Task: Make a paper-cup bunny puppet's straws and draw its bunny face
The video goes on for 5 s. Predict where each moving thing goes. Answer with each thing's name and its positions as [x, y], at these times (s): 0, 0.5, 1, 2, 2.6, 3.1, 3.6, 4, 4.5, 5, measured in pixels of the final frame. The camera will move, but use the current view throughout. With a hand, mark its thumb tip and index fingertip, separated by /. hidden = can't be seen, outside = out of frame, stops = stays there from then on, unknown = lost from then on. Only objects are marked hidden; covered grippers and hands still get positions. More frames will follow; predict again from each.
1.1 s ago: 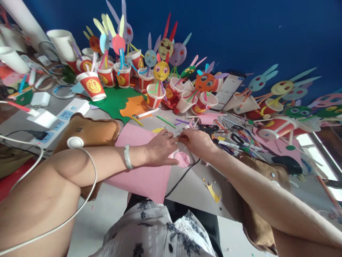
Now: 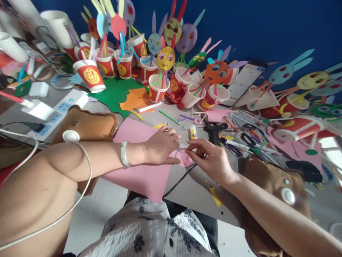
right hand: [187, 151]/[187, 144] [185, 154]/[181, 149] [184, 156]/[181, 152] [196, 163]/[180, 159] [196, 162]/[182, 157] [185, 132]/[183, 134] [184, 132]/[182, 131] [182, 129]/[185, 129] [185, 127]/[187, 128] [185, 128]/[188, 130]

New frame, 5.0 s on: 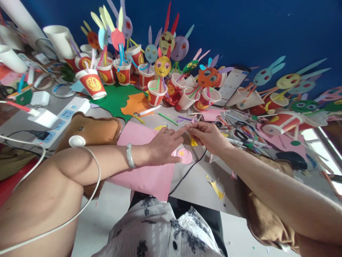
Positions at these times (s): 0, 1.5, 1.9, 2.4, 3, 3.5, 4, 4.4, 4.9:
left hand: [180, 156]/[177, 145] [180, 156]/[178, 142] [181, 158]/[179, 142] [181, 158]/[178, 142] [181, 158]/[178, 142] [181, 158]/[178, 142] [181, 158]/[179, 141] [182, 160]/[177, 143] [184, 163]/[176, 145]
right hand: [185, 128]/[188, 130] [190, 152]/[199, 159] [186, 156]/[193, 161] [184, 155]/[193, 160] [184, 156]/[192, 161] [185, 155]/[190, 161] [185, 153]/[197, 160] [193, 164]/[192, 159] [190, 180]/[188, 156]

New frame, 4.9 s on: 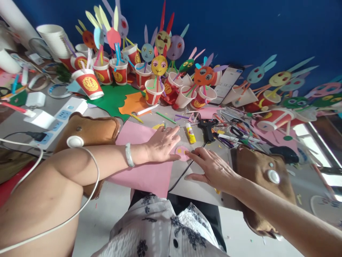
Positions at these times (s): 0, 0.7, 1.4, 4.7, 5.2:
left hand: [183, 160]/[174, 143] [182, 158]/[175, 141] [183, 158]/[174, 143] [167, 131]/[176, 129] [161, 120]/[161, 119]
right hand: [188, 176]/[186, 153] [193, 171]/[187, 156] [185, 183]/[178, 153] unknown

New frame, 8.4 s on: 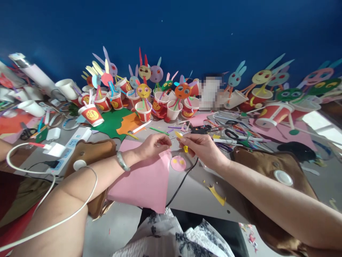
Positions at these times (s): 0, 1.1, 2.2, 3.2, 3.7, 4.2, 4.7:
small yellow paper scrap: [178, 135] [175, 150] [174, 147] stops
right hand: [179, 138]/[180, 146] [175, 149]/[180, 152] [175, 147]/[178, 151] [174, 147]/[175, 155] [173, 147]/[176, 157] [173, 147]/[177, 156] [173, 146]/[178, 155]

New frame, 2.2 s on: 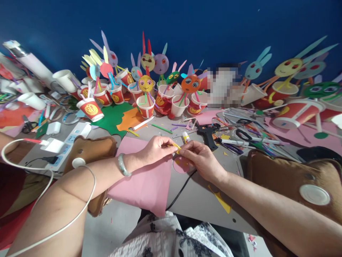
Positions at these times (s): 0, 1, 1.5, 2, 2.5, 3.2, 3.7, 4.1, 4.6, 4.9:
yellow glue stick: [186, 138] [186, 138] [186, 138] [186, 138] [186, 138] [186, 138] [187, 140] [191, 141] [191, 132] [188, 135]
left hand: [180, 149]/[177, 151] [179, 147]/[175, 150] [177, 145]/[173, 150] [178, 146]/[174, 150] [177, 145]/[174, 149] [174, 143]/[172, 148] [171, 140]/[170, 146] [171, 139]/[171, 144] [169, 139]/[168, 142] [169, 139]/[168, 139]
right hand: [179, 149]/[182, 152] [178, 148]/[178, 157] [177, 148]/[179, 159] [176, 148]/[180, 158] [176, 148]/[182, 156] [178, 147]/[182, 156] [187, 146]/[190, 143] [193, 146]/[191, 135] [192, 136]/[188, 131] [190, 138]/[187, 136]

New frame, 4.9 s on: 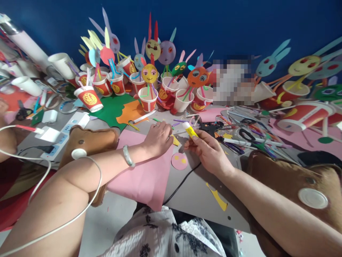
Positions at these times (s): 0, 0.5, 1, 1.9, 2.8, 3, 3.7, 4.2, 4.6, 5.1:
yellow glue stick: [191, 131] [193, 129] [198, 137] [186, 142] [184, 141] [183, 142] [198, 135] [186, 142] [190, 141] [189, 152]
left hand: [170, 135]/[169, 134] [174, 154]/[173, 148] [171, 157]/[173, 148] [168, 161]/[174, 150] [168, 161]/[176, 146] [168, 162]/[175, 146] [170, 165]/[175, 148] [170, 164]/[175, 147] [170, 164]/[175, 148] [172, 165]/[177, 146]
right hand: [193, 134]/[189, 132] [194, 132]/[191, 129] [197, 138]/[193, 134] [184, 145]/[182, 141] [183, 143]/[182, 140] [183, 144]/[181, 141] [199, 133]/[197, 133] [184, 144]/[184, 140] [189, 140]/[189, 140] [187, 149]/[187, 152]

